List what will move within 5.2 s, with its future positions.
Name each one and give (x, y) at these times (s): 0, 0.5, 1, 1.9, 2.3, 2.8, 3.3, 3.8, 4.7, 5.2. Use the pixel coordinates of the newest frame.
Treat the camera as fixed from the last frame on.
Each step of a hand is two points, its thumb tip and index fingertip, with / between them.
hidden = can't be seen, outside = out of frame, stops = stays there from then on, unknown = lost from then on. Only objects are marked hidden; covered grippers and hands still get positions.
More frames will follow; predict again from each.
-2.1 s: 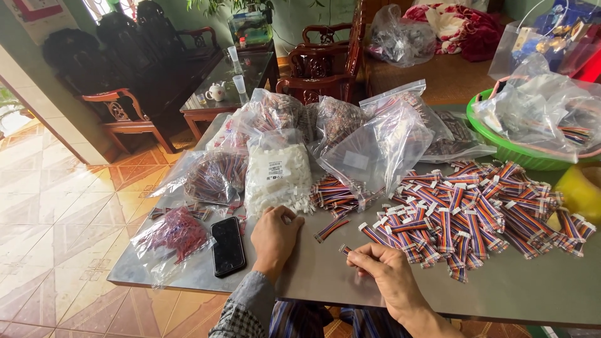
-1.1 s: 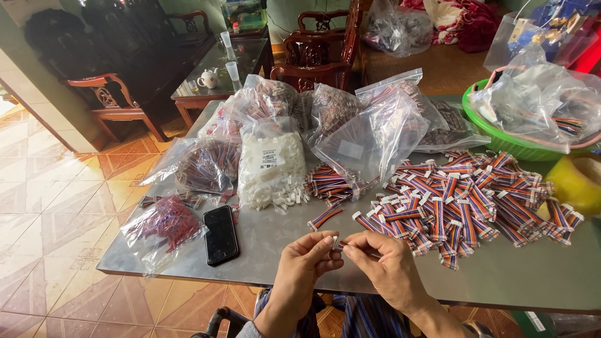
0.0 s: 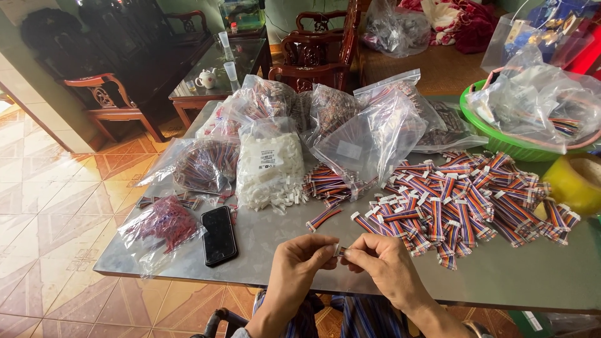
striped ribbon cable: (351, 254) (354, 258) (351, 256) (349, 256) (341, 261) (340, 260) (340, 262) (342, 260) (362, 243) (374, 233)
small white plastic connector: (337, 250) (335, 251) (335, 251) (333, 251) (331, 251) hidden hidden hidden hidden (359, 225)
striped ribbon cable: (324, 218) (324, 218) (324, 218) (324, 218) (324, 218) (324, 218) (324, 218) (324, 218) (346, 229) (346, 243)
left hand: (334, 247)/(339, 242) (329, 252)/(337, 245) (332, 251)/(338, 247) (328, 252)/(337, 245) (329, 245)/(334, 256) (328, 242)/(329, 257) (330, 244)/(328, 263) (332, 241)/(330, 258) (343, 242)/(333, 229) (343, 261)/(331, 231)
right hand: (345, 251)/(345, 265) (344, 254)/(346, 260) (339, 255)/(345, 267) (338, 257)/(342, 266) (333, 254)/(332, 264) (333, 255)/(331, 261) (332, 257)/(330, 266) (331, 252)/(333, 263) (341, 242)/(339, 244) (338, 253)/(338, 254)

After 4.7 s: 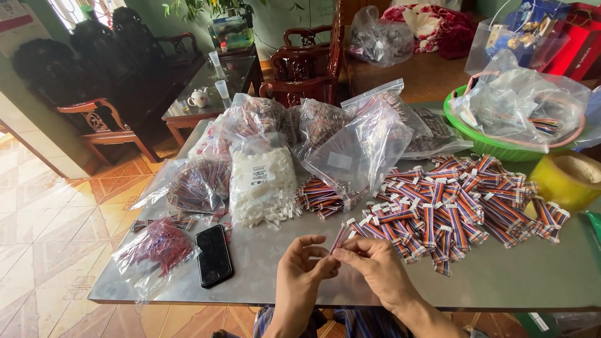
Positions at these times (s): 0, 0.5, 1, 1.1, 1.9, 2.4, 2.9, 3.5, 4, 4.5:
striped ribbon cable: (354, 253) (364, 243) stops
striped ribbon cable: (338, 240) (339, 255) (339, 268) (339, 268) (336, 281) (341, 284) (345, 287) (339, 264) (344, 259) (345, 260)
left hand: (336, 254)/(326, 241) (337, 273)/(324, 243) (339, 286)/(329, 255) (331, 274)/(328, 253) (337, 263)/(328, 265) (334, 260)/(334, 263) (339, 260)/(337, 266) (330, 252)/(328, 263) (287, 225)/(290, 223) (292, 236)/(290, 236)
right hand: (334, 254)/(332, 256) (332, 266)/(332, 266) (332, 262)/(335, 264) (332, 262)/(332, 263) (325, 270)/(331, 282) (328, 272)/(331, 283) (330, 274)/(338, 284) (328, 260)/(324, 266) (337, 260)/(338, 268) (338, 260)/(340, 269)

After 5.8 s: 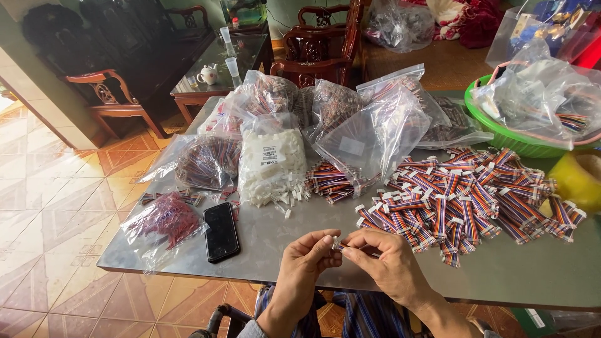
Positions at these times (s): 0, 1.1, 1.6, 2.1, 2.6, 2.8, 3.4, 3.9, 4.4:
left hand: (332, 238)/(340, 232) (333, 242)/(342, 240) (337, 245)/(345, 240) (336, 252)/(345, 242) (336, 246)/(344, 240) stops
right hand: (344, 251)/(343, 257) (345, 253)/(350, 264) (347, 254)/(354, 265) (352, 253)/(359, 267) (347, 252)/(346, 258) (346, 252)/(350, 263) (342, 255)/(346, 263) (343, 257)/(348, 265) (340, 252)/(345, 262)

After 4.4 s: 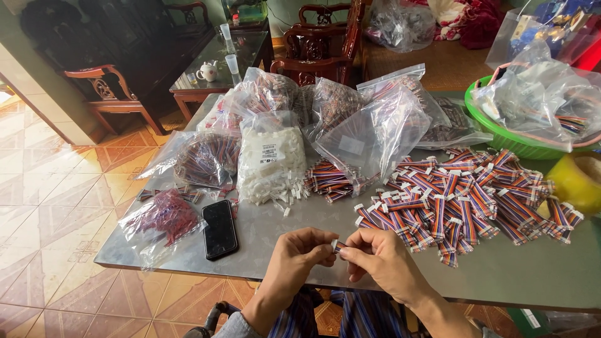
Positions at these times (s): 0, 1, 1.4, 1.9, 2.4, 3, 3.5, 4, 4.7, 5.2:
striped ribbon cable: (350, 250) (345, 251) (344, 252) (342, 250) (345, 248) (365, 239) (366, 238) (362, 241) (355, 246) (398, 219)
small white plastic connector: (335, 245) (333, 244) (333, 243) (333, 240) (338, 239) (350, 231) (351, 230) (349, 233) (346, 238) (378, 205)
left hand: (332, 246)/(337, 240) (329, 241)/(335, 248) (328, 237)/(332, 251) (330, 240)/(331, 253) (333, 238)/(332, 252) (313, 173)/(314, 181) (319, 181)/(314, 186) (344, 232)/(346, 238) (341, 236)/(340, 247) (322, 221)/(322, 225)
right hand: (339, 250)/(343, 260) (337, 249)/(336, 255) (335, 245)/(337, 254) (332, 249)/(335, 259) (335, 245)/(339, 261) (350, 236)/(353, 247) (351, 236)/(353, 247) (351, 242)/(347, 247) (345, 249)/(344, 257) (379, 223)/(390, 203)

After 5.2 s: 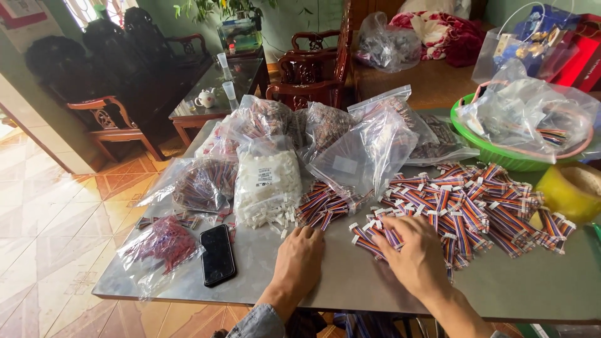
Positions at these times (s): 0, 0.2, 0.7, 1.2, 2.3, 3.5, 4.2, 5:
small white plastic connector: (371, 223) (382, 210) stops
striped ribbon cable: (324, 223) (318, 221) (337, 239) (340, 268) hidden (349, 262) stops
small white plastic connector: hidden hidden hidden hidden hidden (315, 253) (330, 260) (331, 260)
left hand: (318, 240)/(319, 245) (306, 238)/(316, 221) (332, 255)/(321, 235) (336, 284)/(323, 258) (324, 258)/(322, 267) (314, 255)/(319, 255) (326, 259)/(332, 251) (327, 257)/(334, 251)
right hand: (374, 241)/(383, 220) (362, 255)/(364, 237) (330, 258)/(327, 261) (336, 259)/(338, 259) (326, 268)/(324, 277) (340, 264)/(335, 268) (340, 268)/(339, 275) (342, 266)/(341, 274)

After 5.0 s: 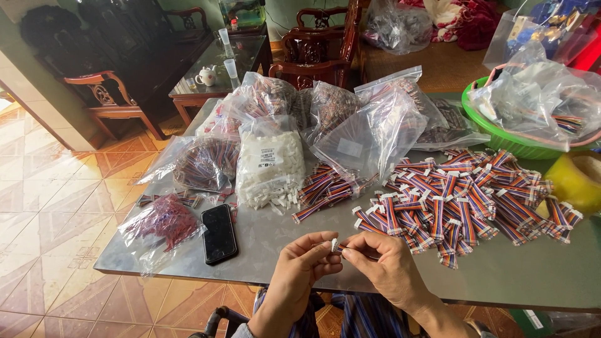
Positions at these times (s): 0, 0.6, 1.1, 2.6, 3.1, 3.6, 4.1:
striped ribbon cable: (356, 252) (354, 256) (354, 258) (355, 256) (351, 258) (343, 260) (342, 265)
left hand: (331, 242)/(338, 237) (334, 253)/(342, 245) (333, 253)/(340, 247) (335, 253)/(341, 246) (332, 253)/(337, 246) (330, 247)/(331, 259) (327, 245)/(332, 257)
right hand: (346, 251)/(345, 259) (346, 254)/(348, 265) (344, 258)/(348, 271) (342, 263)/(347, 269) (339, 256)/(343, 262) (334, 258)/(336, 265) (331, 253)/(334, 266)

